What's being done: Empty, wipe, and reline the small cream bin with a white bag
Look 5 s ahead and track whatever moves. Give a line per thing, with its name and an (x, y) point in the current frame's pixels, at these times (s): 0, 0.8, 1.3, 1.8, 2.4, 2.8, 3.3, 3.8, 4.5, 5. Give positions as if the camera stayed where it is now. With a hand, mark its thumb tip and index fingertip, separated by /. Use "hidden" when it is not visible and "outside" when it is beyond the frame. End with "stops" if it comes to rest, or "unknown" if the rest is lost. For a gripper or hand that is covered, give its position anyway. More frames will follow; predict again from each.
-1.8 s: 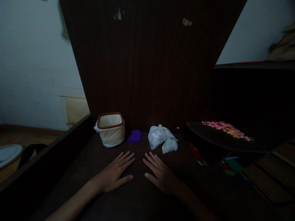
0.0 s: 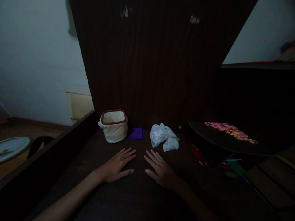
small cream plastic bin: (115, 128) (116, 128) (114, 132) (136, 151) (141, 161) (142, 160) (141, 163) (141, 164) (143, 166) (142, 173)
brown plastic rim ring: (114, 117) (113, 116) (110, 120) (134, 138) (141, 147) (143, 146) (142, 148) (143, 149) (146, 142) (142, 147)
thin white plastic liner bag: (114, 126) (116, 126) (113, 129) (136, 147) (141, 156) (142, 155) (140, 158) (141, 158) (142, 163) (140, 166)
left hand: (133, 172)/(138, 156) (112, 126)/(113, 122) (106, 130)/(107, 130) (124, 153)/(126, 151) (134, 161)/(137, 159) (136, 170)/(131, 145) (141, 175)/(132, 138) (142, 178)/(134, 141) (144, 184)/(138, 148) unknown
right hand: (146, 171)/(143, 157) (146, 171)/(142, 157) (145, 171)/(143, 157) (156, 156)/(154, 146) (165, 150)/(161, 135) (147, 172)/(142, 132) (146, 173)/(139, 137) (147, 174)/(143, 140) (148, 168)/(146, 131) (145, 177)/(140, 134)

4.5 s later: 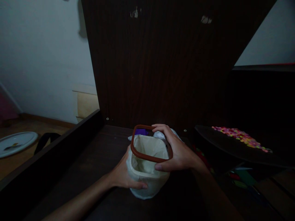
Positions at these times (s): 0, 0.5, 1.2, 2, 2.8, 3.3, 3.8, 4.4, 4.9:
small cream plastic bin: (147, 169) (148, 177) stops
brown plastic rim ring: (152, 144) (147, 149) (140, 161) (99, 158) (104, 167) stops
thin white plastic liner bag: (147, 166) (144, 169) (144, 169) (144, 169) (153, 177) (155, 155) (134, 140) (124, 116) (143, 125)
right hand: (153, 171)/(152, 133) (150, 181)/(146, 136) (144, 202)/(137, 142) (162, 184)/(160, 181) (170, 137)/(166, 140) (178, 129)/(168, 129) (138, 135)/(132, 132) (143, 114)/(143, 100) (149, 118)/(148, 121)

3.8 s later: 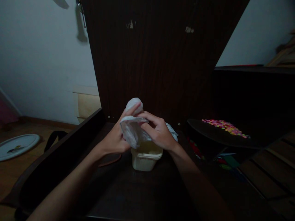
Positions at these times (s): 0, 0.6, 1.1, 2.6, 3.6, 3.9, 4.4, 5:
brown plastic rim ring: (109, 158) (109, 158) (109, 158) (109, 158) (109, 158) (109, 158) (109, 158) (116, 136)
thin white plastic liner bag: (134, 125) (127, 109) (140, 115) (123, 125) (123, 124) (120, 124) stops
left hand: (143, 134)/(142, 107) (123, 107)/(119, 108) (141, 125)/(131, 99) (120, 122)/(122, 125) (122, 124)/(121, 123) (117, 125)/(114, 120) (110, 171)/(111, 142) (116, 150)/(114, 130)
right hand: (137, 123)/(133, 121) (140, 107)/(140, 98) (145, 111)/(144, 113) (165, 106)/(153, 114) (163, 125)/(155, 131) (165, 129)/(157, 133) (163, 133)/(158, 134) (160, 135)/(156, 132)

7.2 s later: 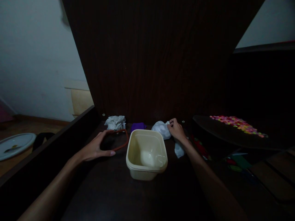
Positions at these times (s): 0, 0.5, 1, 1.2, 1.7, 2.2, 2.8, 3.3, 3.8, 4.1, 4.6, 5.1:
brown plastic rim ring: (114, 141) (114, 150) (113, 157) stops
knotted filled white plastic bag: (165, 132) (172, 128) (161, 134) (153, 147) (150, 148) (152, 147) (149, 147) stops
left hand: (115, 152)/(113, 132) (110, 167)/(117, 137) (118, 157)/(117, 131) (120, 149)/(121, 127) (147, 148)/(143, 141) (145, 157)/(143, 149) (141, 141)/(141, 143) (145, 133)/(146, 133) (146, 138)/(150, 139) (146, 139)/(147, 142) (143, 130)/(146, 132) (143, 133)/(142, 134)
right hand: (168, 125)/(167, 123) (179, 115)/(175, 113) (181, 113)/(179, 110) (163, 131)/(158, 129) (158, 136)/(155, 138) (155, 138)/(153, 142) (153, 141)/(152, 145) (157, 136)/(157, 135) (155, 140)/(156, 138) (153, 142)/(157, 141) (150, 137)/(154, 130) (149, 139)/(153, 133)

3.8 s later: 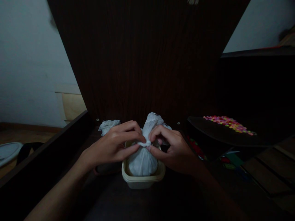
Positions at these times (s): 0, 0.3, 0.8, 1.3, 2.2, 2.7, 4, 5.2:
left hand: (141, 144)/(146, 146) (142, 146)/(143, 148) (139, 136)/(142, 138) (139, 139)/(138, 140) (143, 140)/(145, 141) (147, 145)/(143, 142) (143, 139)/(146, 142) (143, 132)/(148, 132)
right hand: (151, 146)/(152, 145) (149, 148)/(153, 147) (146, 144)/(150, 136) (145, 145)/(149, 139) (150, 139)/(163, 137) (150, 135)/(162, 134) (151, 133)/(156, 132) (149, 137)/(154, 132)

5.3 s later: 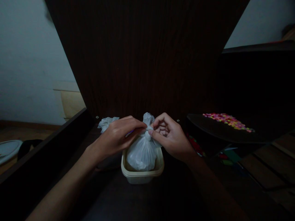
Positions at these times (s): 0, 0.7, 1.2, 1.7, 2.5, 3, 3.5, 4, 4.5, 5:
left hand: (144, 131)/(148, 129) (138, 130)/(146, 132) (145, 128)/(145, 125) (140, 130)/(146, 129) (144, 126)/(145, 131) (142, 134)/(152, 129) (141, 132)/(150, 130) (141, 123)/(143, 123) (144, 126)/(148, 121) (141, 133)/(142, 135)
right hand: (149, 132)/(154, 128) (150, 130)/(158, 129) (147, 133)/(150, 128) (151, 130)/(154, 129) (153, 128)/(151, 128) (152, 129)/(153, 127) (153, 129)/(155, 130) (154, 127)/(157, 126) (151, 129)/(154, 126) (153, 131)/(148, 128)

